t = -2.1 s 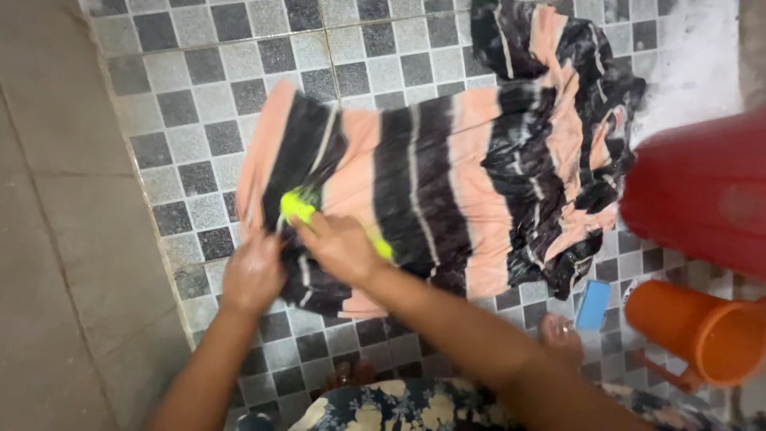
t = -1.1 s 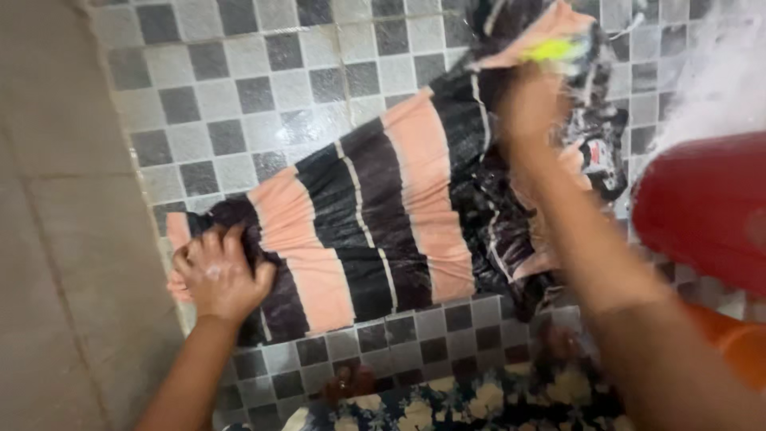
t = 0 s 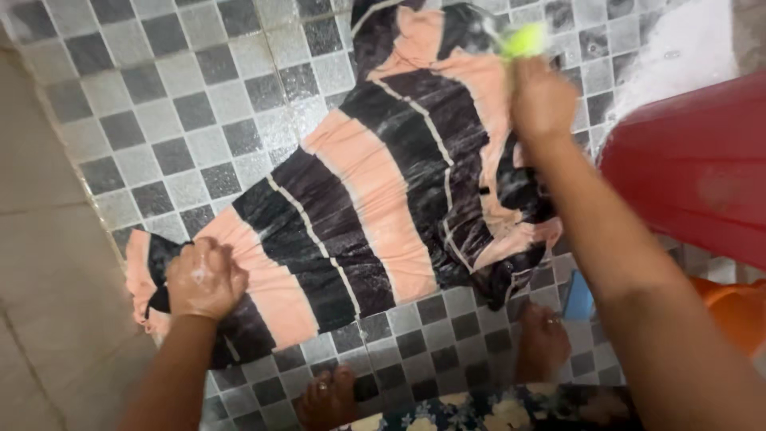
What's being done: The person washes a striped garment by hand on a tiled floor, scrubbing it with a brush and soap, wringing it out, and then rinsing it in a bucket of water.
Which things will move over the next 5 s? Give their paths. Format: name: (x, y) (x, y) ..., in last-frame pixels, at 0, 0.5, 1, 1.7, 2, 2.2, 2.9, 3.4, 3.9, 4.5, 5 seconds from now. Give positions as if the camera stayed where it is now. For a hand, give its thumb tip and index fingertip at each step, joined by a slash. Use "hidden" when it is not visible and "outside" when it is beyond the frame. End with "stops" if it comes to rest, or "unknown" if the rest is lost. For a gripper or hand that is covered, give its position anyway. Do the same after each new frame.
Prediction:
peach and black striped shirt: (371, 204) (372, 188) (378, 178) (386, 203) (391, 186) (392, 179) (364, 209) (368, 180) (376, 177) (370, 174) (385, 134)
neon yellow scrub brush: (527, 57) (476, 125) (373, 242) (530, 189) (371, 222) (371, 205) (472, 104) (328, 206) (314, 206) (321, 180) (601, 126)
left hand: (239, 265)/(228, 252) (309, 237)/(291, 213) (301, 244)/(283, 212) (312, 254)/(293, 226) (297, 253)/(284, 237) (290, 258)/(281, 249) (276, 256)/(267, 263) (275, 255)/(265, 258) (250, 194)/(233, 197) (245, 205)/(234, 215) (248, 219)/(250, 217)
right hand: (522, 83)/(523, 71) (469, 149)/(465, 137) (360, 261)/(352, 255) (517, 206)/(515, 195) (363, 231)/(362, 217) (381, 221)/(380, 212) (484, 113)/(488, 105) (320, 223)/(312, 213) (293, 235)/(293, 232) (292, 205)/(288, 196) (605, 140)/(599, 138)

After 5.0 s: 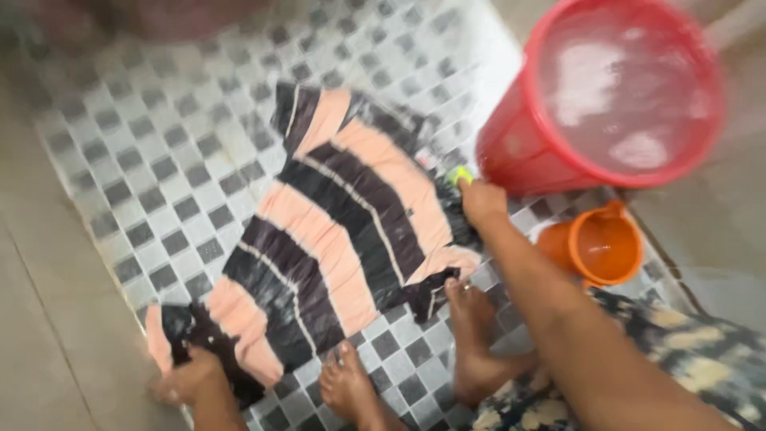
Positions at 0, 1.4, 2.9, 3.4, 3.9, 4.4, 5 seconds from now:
peach and black striped shirt: (323, 239) (382, 264) (379, 270) (377, 257) (362, 227) (320, 215) (360, 249)
neon yellow scrub brush: (464, 183) hidden (502, 257) stops
left hand: (238, 329)/(241, 331) (322, 266)/(327, 261) (336, 246)/(346, 245) (317, 245)/(329, 245) (276, 250)/(284, 239) outside (244, 342)/(239, 328)
right hand: (466, 189)/(466, 190) (418, 258)/(414, 249) (341, 238)/(331, 239) (341, 247)/(341, 242) (394, 179)/(384, 186) (533, 28)/(514, 23) (455, 211)/(456, 209)

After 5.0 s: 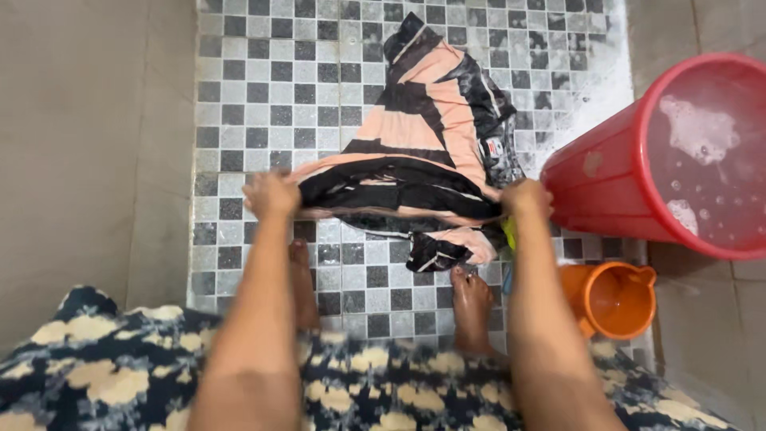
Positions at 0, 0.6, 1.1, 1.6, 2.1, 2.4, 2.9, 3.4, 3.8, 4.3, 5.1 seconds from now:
peach and black striped shirt: (413, 168) (416, 158) (409, 153) (410, 153) (413, 156) (417, 152) (392, 162) (391, 206) (393, 183) (381, 169) (376, 178)
left hand: (286, 182)/(287, 170) (394, 209)/(395, 197) (389, 175)/(384, 162) (388, 170)/(385, 151) (396, 175)/(392, 176) (376, 130)/(389, 133) (242, 144)/(245, 144) (387, 187)/(371, 159) (357, 112)/(347, 112) (387, 174)/(379, 166) (302, 151)/(288, 159)
right hand: (509, 186)/(510, 186) (416, 198)/(420, 198) (416, 176)/(423, 164) (426, 126)/(437, 110) (409, 175)/(415, 174) (477, 127)/(464, 130) (538, 142)/(528, 143) (413, 192)/(422, 178) (451, 144)/(454, 140) (418, 169)/(428, 156) (445, 168)/(436, 167)

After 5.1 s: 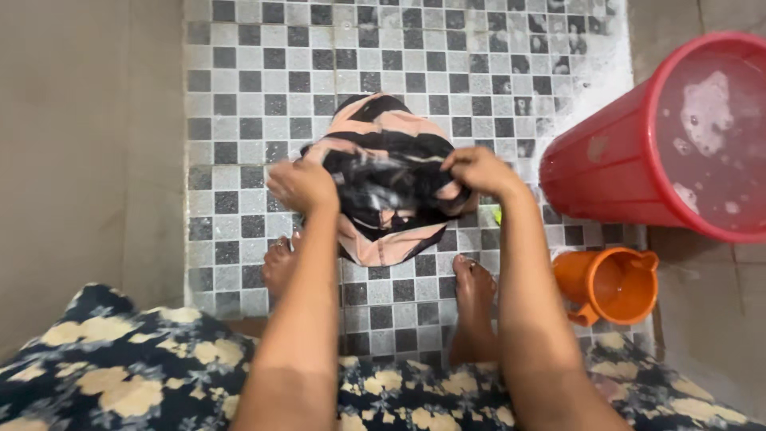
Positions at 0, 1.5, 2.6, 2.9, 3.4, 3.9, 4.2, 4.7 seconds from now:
peach and black striped shirt: (383, 182) (384, 174) (398, 163) (417, 157) (421, 135) (470, 157) (425, 200) (479, 136)
left hand: (305, 153)/(290, 161) (380, 91)/(347, 29) (391, 67)/(384, 38) (412, 73)/(395, 33) (327, 65)/(326, 56) (427, 212)/(416, 190) (455, 116)/(453, 102) (481, 124)/(476, 62)
right hand: (456, 172)/(446, 171) (460, 111)/(436, 101) (444, 77)/(405, 100) (517, 61)/(449, 50) (708, 12)/outside outside (446, 176)/(458, 127) (606, 12)/outside

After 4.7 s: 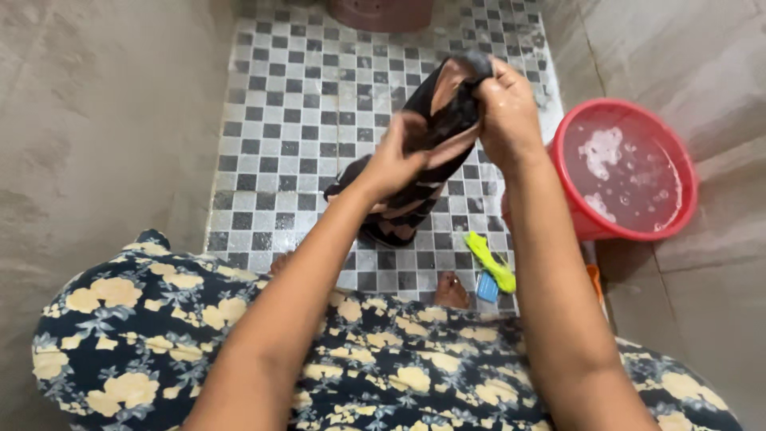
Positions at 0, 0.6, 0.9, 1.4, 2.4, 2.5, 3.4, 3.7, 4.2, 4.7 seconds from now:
peach and black striped shirt: (425, 156) (389, 175) (372, 208) (389, 225) (384, 234) (377, 227) (432, 163) (421, 153) (356, 176) (351, 207)
left hand: (428, 151)/(421, 117) (385, 117)/(385, 117) (386, 140)/(381, 115) (403, 171)/(401, 146) (431, 204)/(412, 199) (412, 171)/(395, 173) (346, 146)/(353, 157) (329, 111)/(323, 107) (328, 91)/(327, 78) (274, 141)/(281, 117)
right hand: (474, 89)/(460, 76) (444, 84)/(452, 64) (390, 149)/(378, 153) (382, 169)/(365, 170) (370, 182)/(363, 166) (381, 168)/(365, 166) (582, 43)/(604, 16) (580, 45)/(603, 19) (387, 154)/(389, 130) (398, 164)/(397, 161)

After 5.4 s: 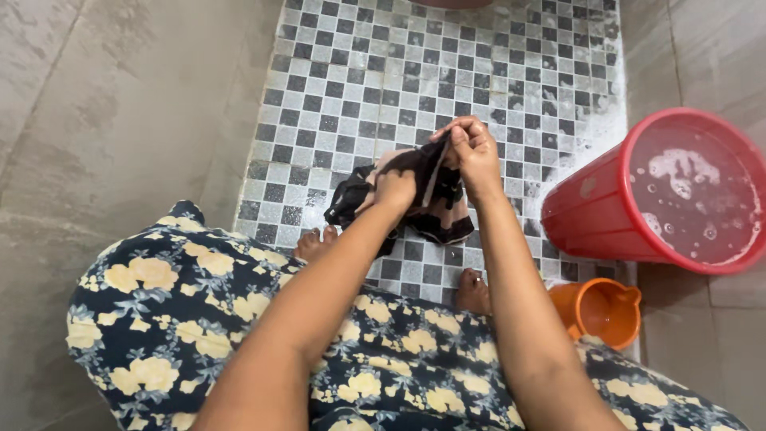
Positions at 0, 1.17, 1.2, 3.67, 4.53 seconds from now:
peach and black striped shirt: (413, 198) (422, 189) (422, 190) (294, 142) (448, 92)
left hand: (405, 169)/(400, 174) (417, 178)/(423, 170) (415, 175)/(419, 169) unknown
right hand: (454, 125)/(449, 127) (469, 120)/(463, 122) (470, 120)/(464, 122) (424, 208)/(413, 223) outside

